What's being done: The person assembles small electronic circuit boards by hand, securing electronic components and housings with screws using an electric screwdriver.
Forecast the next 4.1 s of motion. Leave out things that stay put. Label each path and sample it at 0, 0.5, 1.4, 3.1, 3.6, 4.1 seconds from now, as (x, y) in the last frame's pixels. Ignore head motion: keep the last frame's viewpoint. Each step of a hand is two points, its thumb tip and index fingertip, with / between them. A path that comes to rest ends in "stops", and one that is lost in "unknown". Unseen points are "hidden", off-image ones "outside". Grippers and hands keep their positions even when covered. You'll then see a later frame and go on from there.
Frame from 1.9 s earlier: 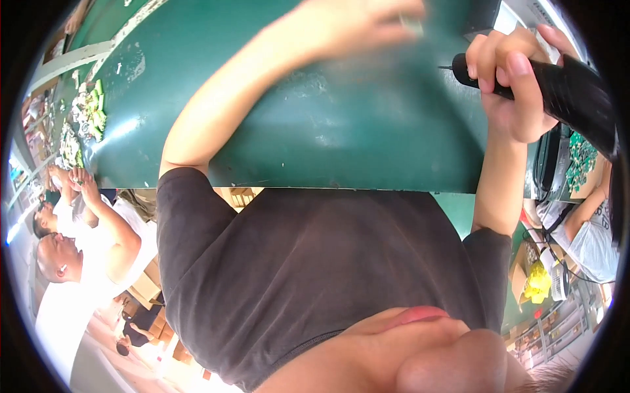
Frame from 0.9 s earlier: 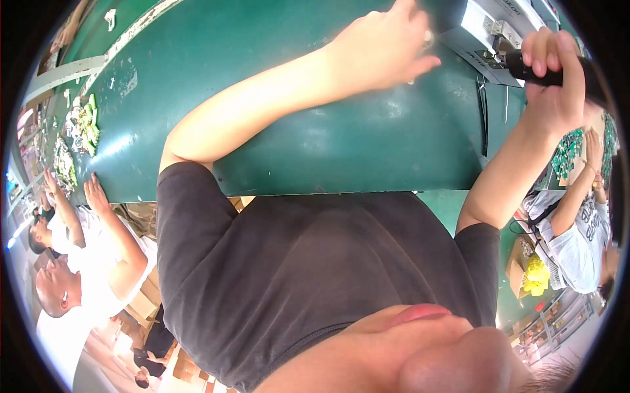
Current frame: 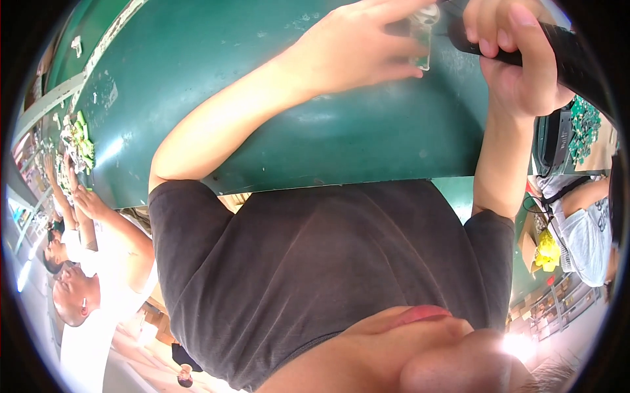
black electric screwdriver: (551, 51) (538, 35) (567, 50) (528, 46) (561, 63) (582, 79)
clear housing with circuit board: (423, 35) (425, 38) outside hidden hidden hidden
clear housing with circuit board: hidden hidden hidden (422, 58) (429, 51) (420, 36)
left hand: (413, 71)/(417, 46) (416, 71)/(416, 50) outside (407, 79)/(409, 62) (415, 86)/(414, 65) (406, 65)/(405, 45)

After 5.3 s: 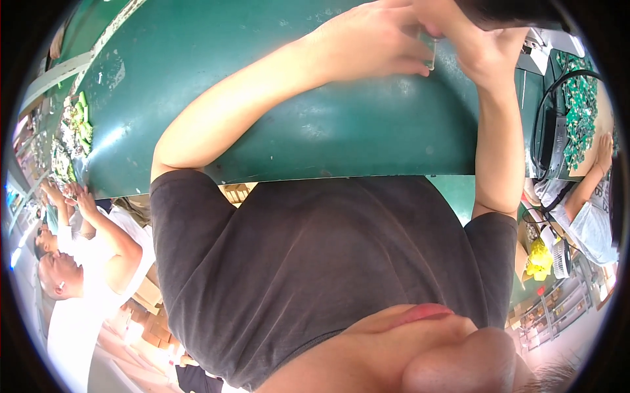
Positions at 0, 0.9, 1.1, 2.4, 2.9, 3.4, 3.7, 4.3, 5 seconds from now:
black electric screwdriver: (512, 12) (504, 98) (497, 93) hidden (576, 75) (561, 60) (547, 47) (514, 13) (585, 84)
clear housing with circuit board: (429, 47) (411, 31) (412, 31) hidden hidden hidden hidden hidden hidden
clear housing with circuit board: hidden hidden hidden hidden (438, 36) (428, 30) (426, 29) (420, 28) hidden
left hand: (418, 64)/(419, 51) (400, 54)/(407, 40) (407, 62)/(414, 52) outside (429, 73)/(437, 41) (417, 61)/(428, 43) (416, 61)/(426, 45) (414, 57)/(414, 42) unknown
right hand: outside (425, 34)/(463, 8) (412, 28)/outside unknown

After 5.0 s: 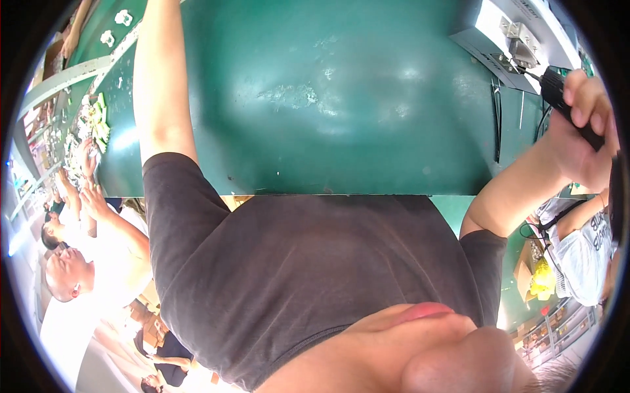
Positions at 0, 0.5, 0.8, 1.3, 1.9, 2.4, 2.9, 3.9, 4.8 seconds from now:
black electric screwdriver: (583, 118) (581, 105) (574, 107) (542, 81) (525, 59) (539, 76) (599, 135) (550, 87) (527, 61)
left hand: outside outside (448, 86)/(463, 46) (415, 92)/(422, 78) (410, 99)/(419, 85) (425, 100)/(432, 89) unknown

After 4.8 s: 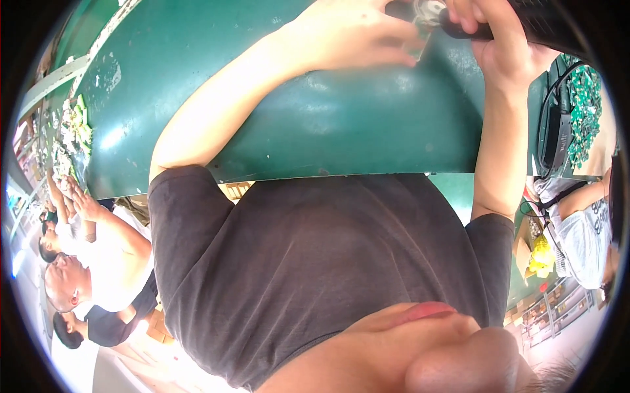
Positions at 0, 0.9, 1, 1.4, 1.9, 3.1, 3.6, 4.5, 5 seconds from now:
black electric screwdriver: (534, 22) (533, 26) (532, 25) (536, 25) hidden (559, 59) (533, 27) (543, 29) (585, 84)
left hand: (400, 56)/(407, 41) (418, 67)/(420, 50) (419, 67)/(420, 49) (411, 57)/(416, 41) unknown

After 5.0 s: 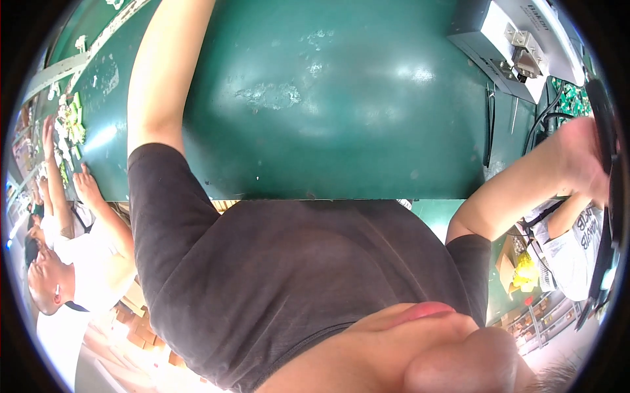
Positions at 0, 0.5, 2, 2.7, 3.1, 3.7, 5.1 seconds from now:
black electric screwdriver: (569, 111) (591, 156) (510, 42) (538, 58) (593, 123) (544, 81) (522, 64)
clear housing with circuit board: hidden (453, 74) (412, 59) hidden hidden hidden hidden

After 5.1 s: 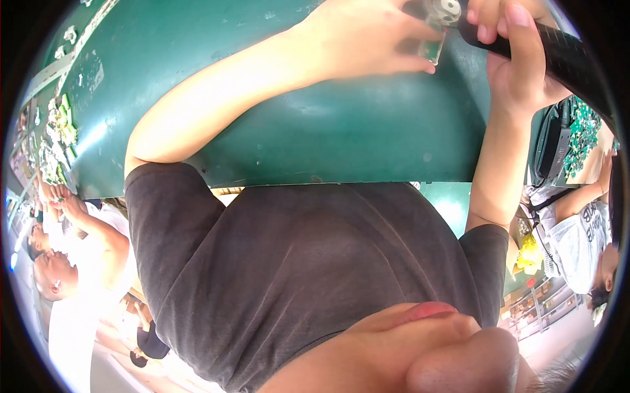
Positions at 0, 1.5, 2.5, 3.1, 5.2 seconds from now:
black electric screwdriver: (556, 55) (577, 57) (590, 90) (561, 63) (588, 96)

